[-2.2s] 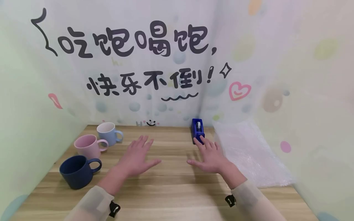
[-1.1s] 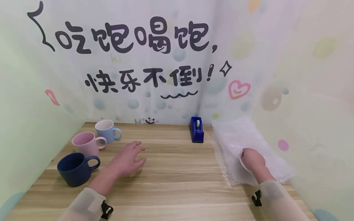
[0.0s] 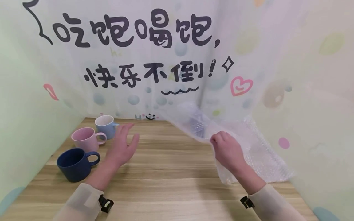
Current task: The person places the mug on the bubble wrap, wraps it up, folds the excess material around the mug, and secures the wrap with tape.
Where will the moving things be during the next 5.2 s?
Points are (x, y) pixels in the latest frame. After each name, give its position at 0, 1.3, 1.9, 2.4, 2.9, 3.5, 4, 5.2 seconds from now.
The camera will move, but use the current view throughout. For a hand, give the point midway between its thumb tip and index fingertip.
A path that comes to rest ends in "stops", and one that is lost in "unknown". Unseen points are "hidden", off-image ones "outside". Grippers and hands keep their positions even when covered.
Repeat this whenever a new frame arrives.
dark blue mug: (75, 165) (75, 165) (76, 165) (82, 162) (150, 138) (174, 144) stops
bubble wrap sheet: (202, 128) (170, 161) stops
left hand: (137, 129) (138, 151) (74, 160) (83, 157) (150, 134) (173, 139) (174, 140) (174, 144)
right hand: (212, 141) (187, 165) (187, 165) unknown

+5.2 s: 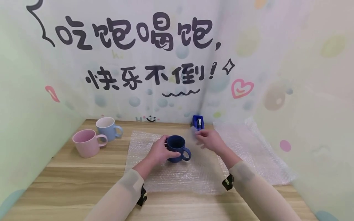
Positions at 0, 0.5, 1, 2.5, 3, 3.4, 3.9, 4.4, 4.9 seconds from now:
bubble wrap sheet: (173, 165) (171, 165) (170, 165) (175, 172) (180, 170) (181, 170) (180, 170) (183, 166) (175, 151)
left hand: (175, 146) (175, 145) (147, 132) (171, 148) (172, 152) (174, 151) (173, 151) (173, 151) (172, 145)
right hand: (194, 136) (178, 148) (180, 149) (182, 152) (181, 148) (181, 147) (186, 148) (174, 187) (174, 146)

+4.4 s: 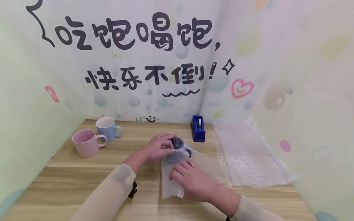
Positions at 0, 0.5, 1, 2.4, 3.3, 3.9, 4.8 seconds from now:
bubble wrap sheet: (183, 166) (175, 152) (177, 147) (176, 153) (175, 163) (174, 163) (174, 160)
left hand: (172, 151) (171, 145) (169, 139) (175, 152) (166, 146) (171, 147) (172, 148)
right hand: (174, 187) (173, 147) (179, 134) (176, 154) (178, 151) (176, 151) (178, 177)

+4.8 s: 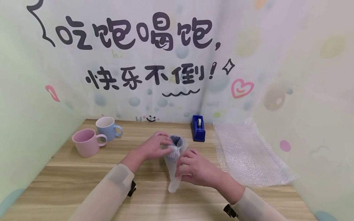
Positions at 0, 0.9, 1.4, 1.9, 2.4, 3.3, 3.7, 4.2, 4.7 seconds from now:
bubble wrap sheet: (174, 160) (175, 152) (174, 151) (174, 152) (174, 152) (175, 152) stops
left hand: (172, 147) (171, 147) (170, 139) (170, 144) (171, 145) (173, 150) (174, 150) (172, 147) (172, 148)
right hand: (178, 176) (177, 145) (176, 146) (177, 146) (174, 148) (175, 152) (176, 152) (176, 151) (202, 128)

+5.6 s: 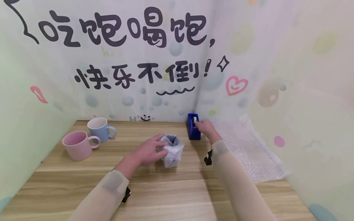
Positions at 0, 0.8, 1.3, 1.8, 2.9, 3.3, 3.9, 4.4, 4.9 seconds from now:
piece of clear tape: hidden hidden hidden hidden hidden hidden (195, 143) (191, 132) (176, 136)
right hand: (195, 124) (194, 129) (196, 133) (199, 135) (195, 147) (194, 134) (194, 138) (190, 129) (175, 130)

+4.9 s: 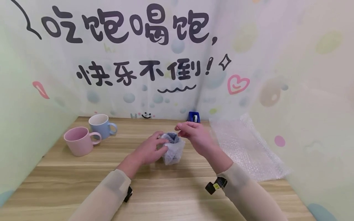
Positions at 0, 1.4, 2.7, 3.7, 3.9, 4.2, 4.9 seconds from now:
piece of clear tape: (177, 133) (170, 133) (169, 137) hidden hidden hidden hidden
left hand: (168, 144) (171, 145) (171, 143) (170, 142) (166, 137) (164, 129) (161, 141)
right hand: (176, 127) (169, 127) (168, 134) (173, 129) (177, 129) (168, 156) (184, 147)

